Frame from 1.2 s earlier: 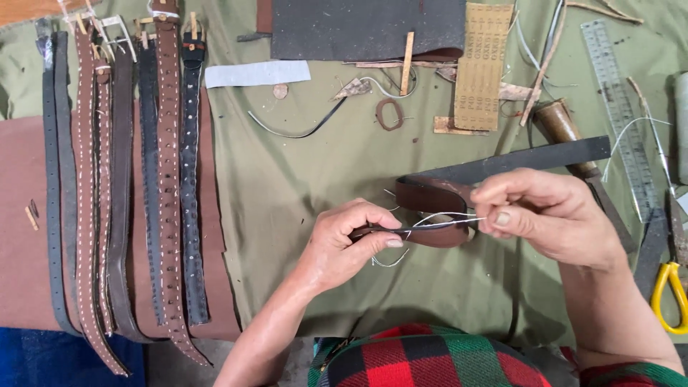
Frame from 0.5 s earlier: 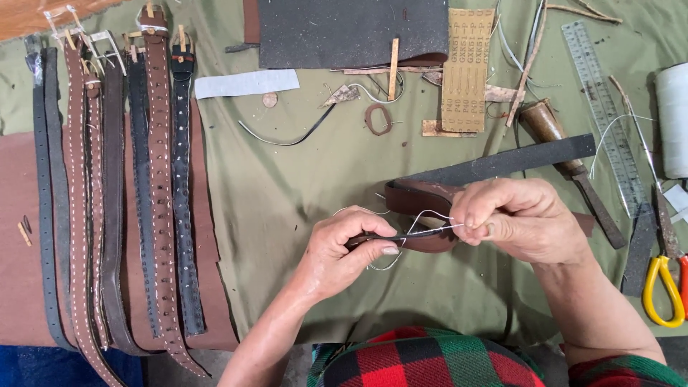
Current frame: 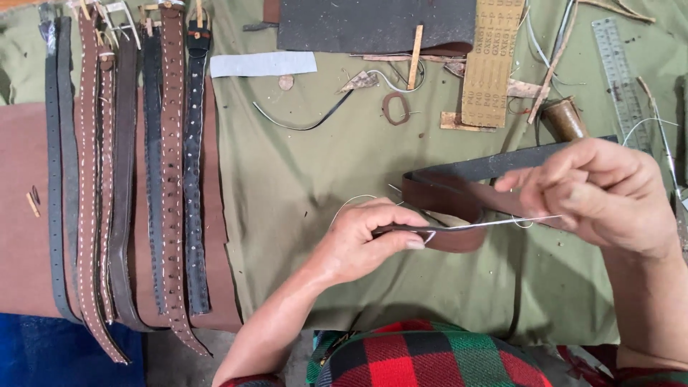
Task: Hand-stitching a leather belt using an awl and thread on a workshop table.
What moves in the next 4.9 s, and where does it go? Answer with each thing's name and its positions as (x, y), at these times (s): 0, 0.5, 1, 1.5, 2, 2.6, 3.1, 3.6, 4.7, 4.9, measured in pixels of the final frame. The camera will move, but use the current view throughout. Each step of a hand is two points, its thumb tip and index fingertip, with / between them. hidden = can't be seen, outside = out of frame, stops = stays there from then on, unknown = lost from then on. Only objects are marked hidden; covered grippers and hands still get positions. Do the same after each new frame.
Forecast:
brown and black two-layer leather belt: (444, 210) (432, 203) (476, 178) (468, 182) (431, 180) (426, 174) (428, 171) (428, 172) (422, 178) (423, 174)
white thread with needle: (495, 223) (493, 198) (534, 92) (510, 97) stops
awl with pale wooden handle: hidden (464, 224) (464, 224) (464, 224) (433, 224) (450, 228) (437, 218) (438, 219) (423, 210) (427, 211)
left hand: (418, 236)/(424, 226) (399, 226)/(404, 217) (437, 182)/(433, 173) (435, 183)/(436, 172) (403, 193)/(405, 177) (395, 193)/(403, 178) (396, 191)/(401, 173) (399, 194)/(404, 176) (393, 204)/(401, 202) (398, 204)/(406, 202)
right hand: (568, 197)/(544, 175) (577, 188)/(553, 168) (661, 87)/(636, 68) (469, 158)/(461, 140) (432, 233)/(429, 211) (450, 242)/(444, 212) (433, 230)/(428, 205) (434, 228)/(429, 202) (438, 208)/(421, 205) (440, 184)/(420, 211)

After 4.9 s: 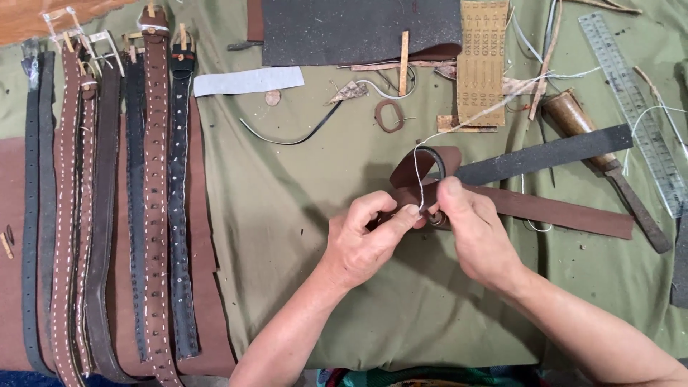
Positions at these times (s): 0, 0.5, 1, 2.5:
brown and black two-layer leather belt: (428, 177) (439, 177) (461, 179) (477, 184)
left hand: (404, 213)/(412, 210) (425, 220)/(417, 213) (440, 230)/(430, 223) (441, 241)/(428, 227)
right hand: (449, 186)/(429, 219) (457, 199)/(442, 227) (450, 200)/(442, 235) (455, 202)/(432, 203)

